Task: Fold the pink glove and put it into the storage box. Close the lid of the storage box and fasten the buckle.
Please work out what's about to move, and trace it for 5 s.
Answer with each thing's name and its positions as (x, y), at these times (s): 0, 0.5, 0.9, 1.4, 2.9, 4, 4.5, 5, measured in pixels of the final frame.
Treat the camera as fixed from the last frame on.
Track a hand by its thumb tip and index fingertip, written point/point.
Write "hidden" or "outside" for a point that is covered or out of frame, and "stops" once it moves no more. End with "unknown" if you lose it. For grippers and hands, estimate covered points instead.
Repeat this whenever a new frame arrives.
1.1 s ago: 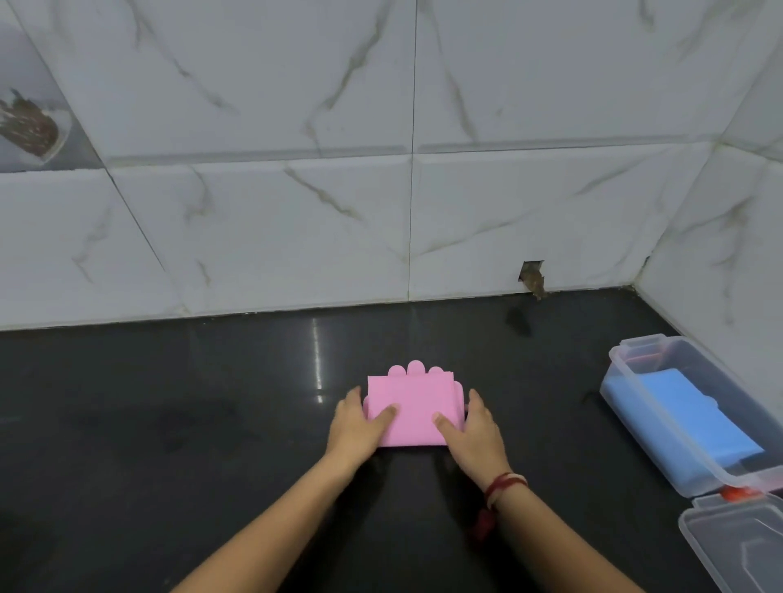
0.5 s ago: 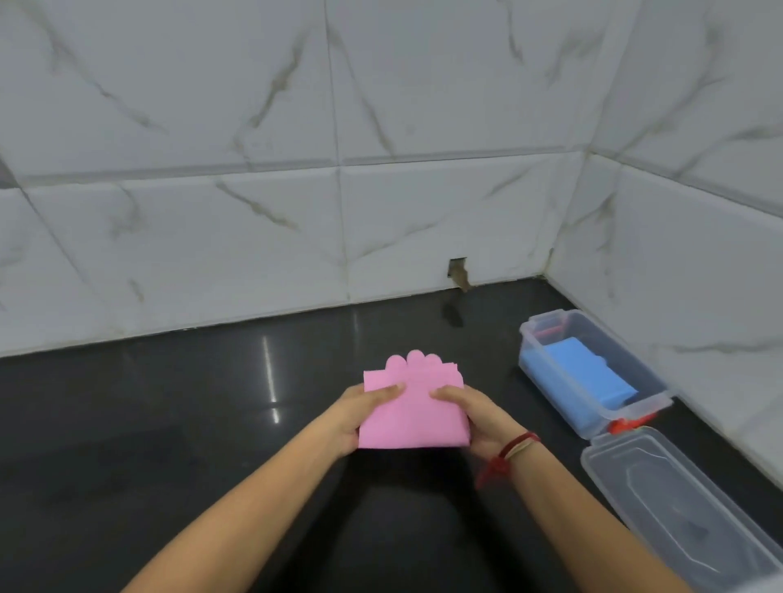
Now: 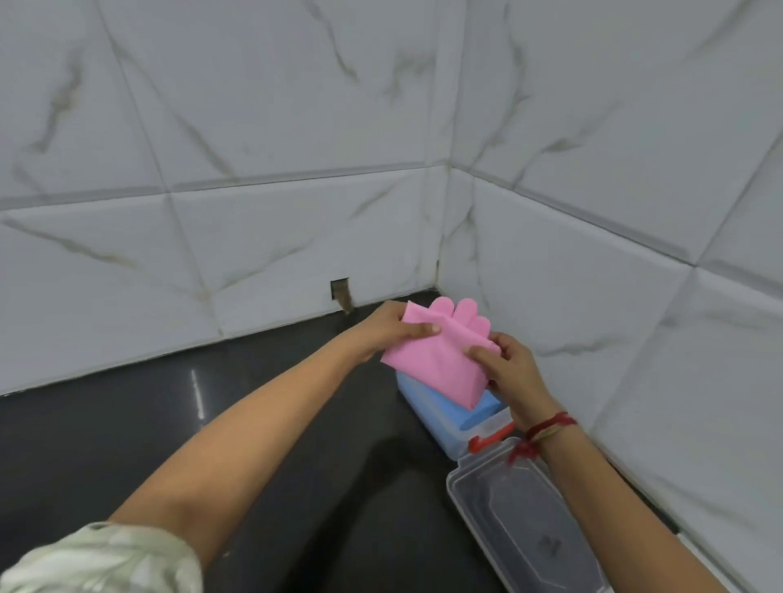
pink rubber glove: (443, 351) (449, 378) (442, 394) (449, 384) stops
clear plastic lid: (524, 523) (524, 523) (524, 523) (524, 523) (470, 516) (451, 375) (450, 386) (448, 387)
left hand: (440, 328)/(434, 328) (459, 356)/(437, 345) (451, 373)/(432, 356) (446, 388)/(435, 364) (473, 506)/(461, 502) (398, 331)/(387, 322) (401, 345)/(391, 336) (407, 352)/(397, 360)
right hand: (466, 348)/(469, 345) (473, 365)/(483, 382) (461, 390)/(461, 377) (442, 399)/(443, 387) (477, 530)/(457, 451) (480, 339)/(474, 336) (485, 353)/(478, 352) (484, 357)/(476, 351)

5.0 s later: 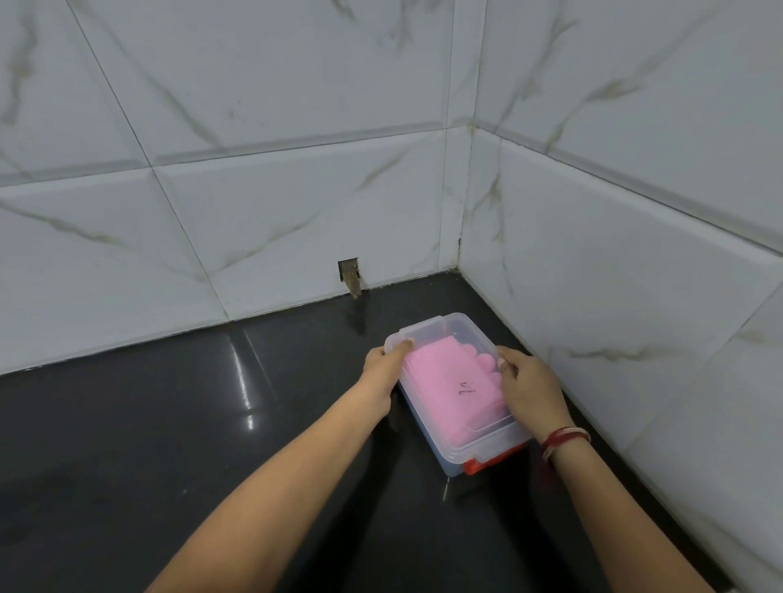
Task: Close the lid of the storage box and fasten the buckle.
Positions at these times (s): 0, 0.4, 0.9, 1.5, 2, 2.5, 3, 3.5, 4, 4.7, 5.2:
clear plastic lid: (459, 386) (459, 385) (460, 386) (462, 386) (464, 388) (464, 387) (465, 392) (466, 382) (485, 370) (505, 350) (511, 343)
clear storage box with red buckles: (458, 400) (458, 398) (458, 396) (459, 397) (465, 403) (462, 400) (463, 406) (463, 393) (482, 378) (500, 360) (506, 354)
left hand: (413, 345)/(404, 352) (419, 343)/(413, 349) (421, 339)/(413, 328) (465, 402)/(464, 373) (481, 482)/(469, 415) (495, 464)/(472, 412) (454, 402)/(455, 380) (429, 377)/(412, 336) (446, 363)/(433, 326) (466, 343)/(453, 310) (472, 336)/(459, 305)
right hand: (501, 357)/(494, 347) (499, 356)/(494, 346) (501, 356)/(492, 348) (516, 377)/(515, 380) (515, 408)/(521, 402) (515, 449)/(506, 428) (503, 405)/(513, 380) (418, 434)/(438, 370) (448, 416)/(458, 359) (471, 392)/(480, 339) (479, 384)/(488, 332)

